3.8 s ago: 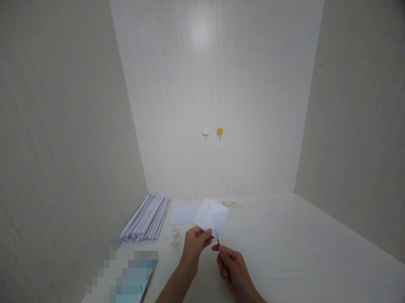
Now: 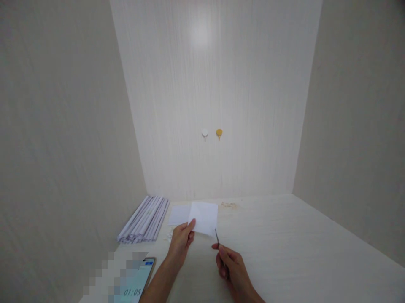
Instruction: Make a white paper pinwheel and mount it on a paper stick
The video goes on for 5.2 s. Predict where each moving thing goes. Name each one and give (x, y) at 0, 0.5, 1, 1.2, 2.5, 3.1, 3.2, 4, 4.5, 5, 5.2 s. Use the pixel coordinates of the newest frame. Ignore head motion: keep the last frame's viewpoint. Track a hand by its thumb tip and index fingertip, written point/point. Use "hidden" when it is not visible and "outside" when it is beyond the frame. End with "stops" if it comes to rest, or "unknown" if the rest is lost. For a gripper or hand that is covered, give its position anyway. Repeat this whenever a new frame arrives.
creased white paper square: (204, 218) (203, 212) (203, 212) (205, 213) (209, 217) (209, 218) (209, 217) (209, 218) (209, 217) (211, 219) (213, 222)
left hand: (198, 219)/(192, 231) (206, 225)/(203, 223) (209, 226)/(206, 232) (209, 226)/(207, 233) (213, 232)/(210, 239) (213, 232)/(211, 239) (213, 232)/(210, 239) (213, 233)/(211, 236) (213, 233)/(212, 234) (214, 234)/(212, 238) (217, 237)/(214, 241)
right hand: (218, 244)/(211, 248) (215, 249)/(208, 252) (217, 245)/(210, 249) (217, 245)/(210, 250) (216, 247)/(210, 253) (217, 247)/(211, 254) (217, 246)/(212, 255) (217, 247)/(210, 252) (218, 247)/(210, 251) (217, 246)/(210, 252) (218, 246)/(216, 260)

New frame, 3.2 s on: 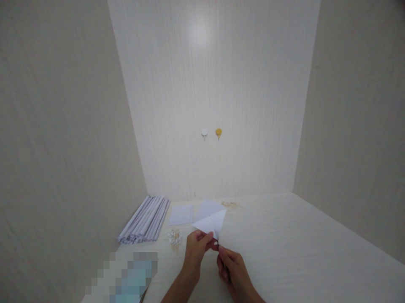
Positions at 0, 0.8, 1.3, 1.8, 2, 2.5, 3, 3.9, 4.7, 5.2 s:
creased white paper square: (210, 217) (210, 218) (210, 217) (211, 219) (214, 222) (215, 222) (214, 222) (214, 225) (213, 226) (200, 216)
left hand: (214, 232)/(212, 239) (214, 233)/(212, 236) (214, 233)/(213, 234) (215, 234)/(213, 238) (218, 237)/(215, 241) (217, 239)/(216, 243) (217, 239)/(216, 241) (213, 229)/(211, 228) (211, 230)/(210, 229) (195, 219)/(191, 230)
right hand: (218, 246)/(213, 254) (218, 246)/(212, 252) (219, 247)/(211, 251) (218, 246)/(211, 252) (219, 245)/(217, 260) (220, 245)/(220, 264) (219, 246)/(220, 265) (218, 246)/(213, 255) (218, 246)/(220, 268) (217, 246)/(210, 249)

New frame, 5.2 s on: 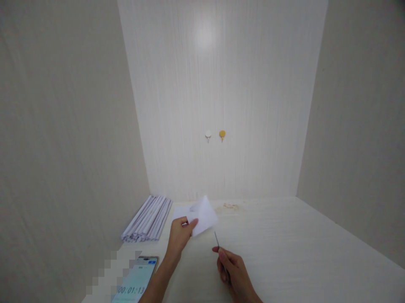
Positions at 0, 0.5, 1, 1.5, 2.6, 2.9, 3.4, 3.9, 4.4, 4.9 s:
creased white paper square: (202, 216) (204, 214) (211, 217) (211, 217) (210, 219) (210, 218) (212, 218) (213, 220) (214, 224) (217, 224)
left hand: (197, 220)/(193, 230) (206, 223)/(204, 229) (213, 229)/(212, 231) (212, 229)/(211, 231) (213, 229)/(212, 232) (212, 229)/(211, 231) (213, 229)/(212, 230) (216, 231)/(214, 232) (219, 234)/(218, 236) (218, 237)/(219, 240)
right hand: (219, 247)/(211, 251) (219, 248)/(212, 252) (219, 248)/(212, 252) (219, 247)/(212, 253) (219, 248)/(213, 254) (219, 248)/(213, 254) (220, 247)/(213, 255) (220, 248)/(215, 256) (221, 246)/(222, 267) (222, 247)/(221, 268)

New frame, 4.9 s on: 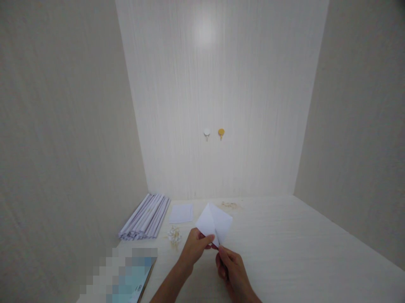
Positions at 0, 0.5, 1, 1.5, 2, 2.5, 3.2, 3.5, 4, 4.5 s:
creased white paper square: (215, 222) (215, 222) (215, 223) (215, 222) (203, 215) (206, 234) (198, 242) (197, 243) (200, 242) (200, 243)
left hand: (216, 235)/(216, 238) (216, 236)/(217, 239) (216, 237)/(216, 239) (216, 237)/(217, 240) (208, 225)/(207, 230) (208, 244)/(204, 249) (207, 248)/(205, 249) (206, 248)/(203, 244) (208, 250)/(204, 241) (205, 248)/(203, 241)
right hand: (219, 245)/(218, 266) (219, 244)/(218, 265) (218, 244)/(218, 265) (218, 245)/(219, 265) (219, 244)/(216, 246) (214, 248)/(219, 261) (213, 255)/(216, 266) (210, 260)/(213, 268) (209, 255)/(216, 267) (210, 253)/(216, 267)

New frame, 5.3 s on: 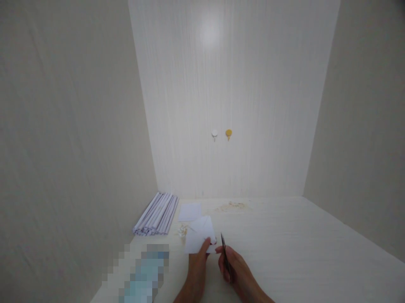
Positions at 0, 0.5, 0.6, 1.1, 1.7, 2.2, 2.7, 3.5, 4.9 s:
creased white paper square: (200, 235) (197, 233) (197, 234) (197, 233) (196, 234) (196, 234) (195, 233) (213, 237) (212, 236)
small dark thread snips: (226, 254) (219, 259) (219, 259) (219, 258) (219, 257) (219, 257) (219, 257) (236, 250) (230, 252)
left hand: (209, 238)/(208, 237) (207, 236)/(208, 237) (207, 237)/(207, 238) (206, 237)/(205, 238) (206, 237)/(206, 238) (206, 237)/(207, 239) (205, 236)/(206, 238) (208, 237)/(209, 236) (218, 246)/(216, 245)
right hand: (226, 245)/(216, 252) (217, 255)/(212, 266) (217, 256)/(211, 267) (216, 254)/(212, 267) (216, 254)/(212, 267) (216, 254)/(212, 266) (216, 253)/(213, 266) (224, 248)/(229, 256) (219, 256)/(223, 262)

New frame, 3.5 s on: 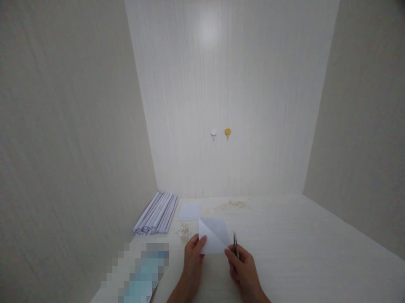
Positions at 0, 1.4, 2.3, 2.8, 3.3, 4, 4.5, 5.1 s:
creased white paper square: (213, 236) (212, 235) (213, 235) (196, 229) (196, 230) (198, 230) (194, 229) (212, 237)
small dark thread snips: (235, 248) (230, 251) (230, 249) (221, 254) (218, 256) (219, 256) (219, 254) (230, 251)
left hand: (208, 237)/(209, 235) (218, 245)/(216, 244) (217, 245)/(214, 244) (204, 234)/(205, 237) (205, 235)/(204, 236) (206, 236)/(206, 236) (203, 234)/(202, 236) (209, 237)/(211, 236)
right hand: (223, 247)/(229, 254) (218, 255)/(223, 261) (219, 251)/(227, 263) (219, 253)/(213, 261) (215, 257)/(216, 271) (215, 256)/(215, 268) (214, 254)/(216, 265) (217, 256)/(225, 264)

